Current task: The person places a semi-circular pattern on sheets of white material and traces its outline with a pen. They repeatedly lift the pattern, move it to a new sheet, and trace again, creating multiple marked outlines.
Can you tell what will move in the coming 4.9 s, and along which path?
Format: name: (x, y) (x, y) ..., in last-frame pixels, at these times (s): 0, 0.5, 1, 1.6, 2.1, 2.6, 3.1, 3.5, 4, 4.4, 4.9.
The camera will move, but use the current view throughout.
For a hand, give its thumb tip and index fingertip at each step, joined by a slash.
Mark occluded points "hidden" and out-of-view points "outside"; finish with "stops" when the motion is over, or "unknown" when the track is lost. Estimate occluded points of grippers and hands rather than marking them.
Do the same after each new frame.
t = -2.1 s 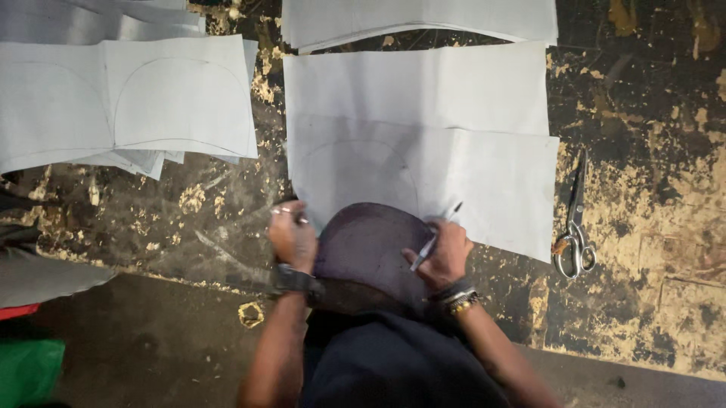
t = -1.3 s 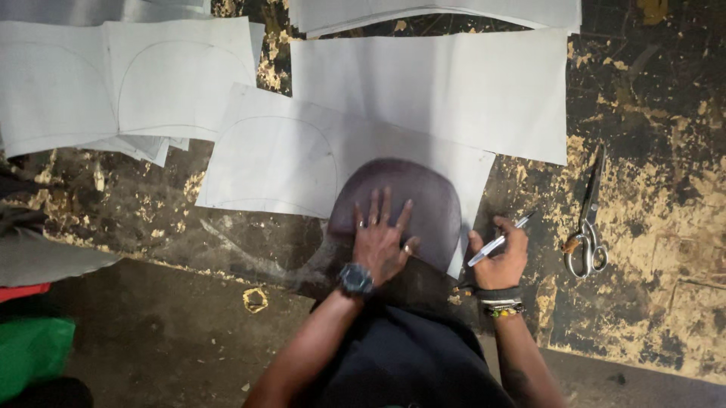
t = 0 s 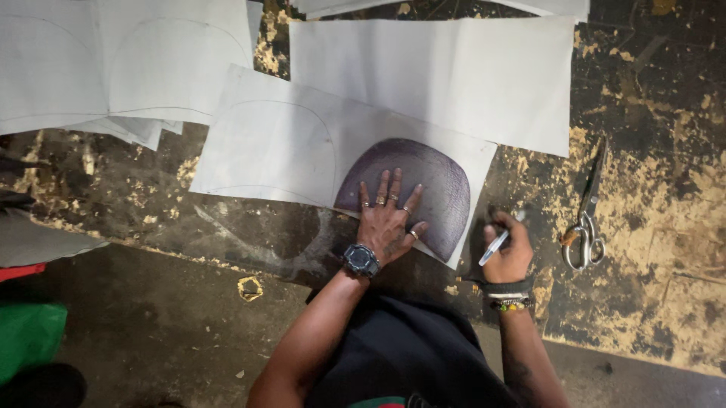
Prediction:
purple semi-circular pattern: (405, 190) (411, 188) (412, 189) (410, 193) (423, 188) (412, 186) (419, 183) (417, 181) (420, 179) (427, 177) (418, 245)
white pen: (499, 241) (496, 244) (497, 231) (426, 132) (348, 190) (479, 177) (404, 219) (385, 210) (418, 217) (520, 284) (555, 276)
left hand: (425, 224)/(420, 186) (431, 224)/(427, 185) (432, 224)/(428, 185) (431, 224)/(428, 183) (416, 219)/(410, 188) (413, 206)/(429, 175) (395, 164)/(419, 150) (392, 166)/(426, 147) (392, 164)/(425, 145) (394, 180)/(436, 139) (395, 220)/(385, 195)
right hand: (488, 226)/(500, 212) (476, 244)/(473, 258) (476, 231)/(480, 243) (424, 140)/(431, 135) (349, 179)/(344, 174) (447, 181)/(439, 176) (376, 220)/(384, 215) (358, 207)/(360, 197) (397, 209)/(403, 208) (492, 268)/(493, 266) (533, 257)/(532, 255)

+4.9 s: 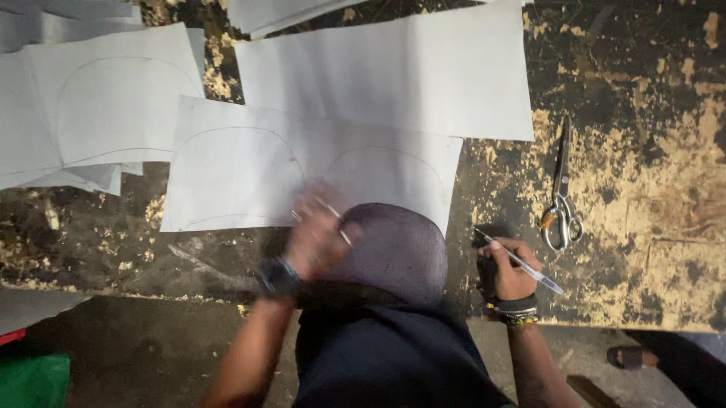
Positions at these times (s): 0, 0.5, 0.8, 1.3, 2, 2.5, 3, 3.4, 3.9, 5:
purple semi-circular pattern: (388, 252) (385, 262) (385, 262) (385, 262) (385, 262) (385, 262) (385, 262) (385, 262) (385, 258) (353, 184)
white pen: (520, 262) (519, 259) (516, 260) (517, 261) (520, 252) (504, 210) (523, 207) (564, 248) (489, 262) (432, 238)
white sheet: (311, 173) (315, 178) (322, 181) (96, 14) outside stops
white sheet: (388, 74) (388, 74) (388, 74) (388, 74) (398, 161) (394, 177) (404, 179) (417, 186) (409, 186) (409, 186)
left hand: (356, 232)/(344, 209) (292, 147)/(273, 102) (233, 140)/(237, 124) (288, 110)/(272, 49) (387, 216)/(389, 182) (294, 219)/(263, 206) (286, 217)/(279, 213) (284, 218)/(278, 208) (359, 273)/(314, 246) (388, 218)/(363, 181)
right hand: (496, 246)/(496, 244) (496, 241)/(495, 239) (493, 241)/(492, 239) (495, 244)/(493, 241) (509, 227)/(508, 218) (488, 205)/(533, 196) (509, 199)/(542, 197) (541, 232)/(565, 227) (474, 247)/(491, 232) (414, 240)/(423, 211)

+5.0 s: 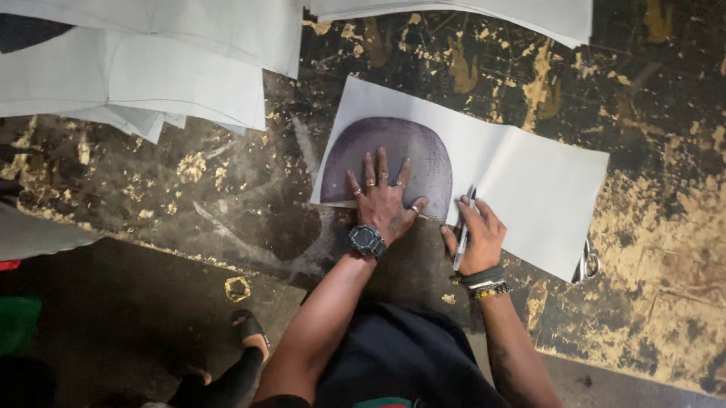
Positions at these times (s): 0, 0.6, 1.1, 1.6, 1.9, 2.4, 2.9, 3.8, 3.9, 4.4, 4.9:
white pen: (464, 229) (465, 231) (463, 230) (463, 231) (465, 232) (427, 167) (331, 159) (388, 105) (408, 104) (477, 225) (411, 232)
left hand: (424, 202)/(407, 161) (426, 199)/(408, 158) (424, 196)/(405, 157) (424, 196)/(405, 156) (424, 196)/(405, 157) (419, 200)/(402, 160) (419, 192)/(404, 159) (418, 199)/(402, 161) (420, 197)/(403, 158) (421, 198)/(405, 157) (413, 174)/(407, 162)
right hand: (445, 228)/(462, 201) (447, 228)/(462, 203) (445, 228)/(459, 203) (445, 229)/(459, 205) (447, 230)/(461, 206) (400, 174)/(394, 169) (318, 177)/(324, 176) (363, 112)/(367, 111) (385, 108)/(390, 110) (457, 210)/(461, 215) (379, 235)/(378, 226)

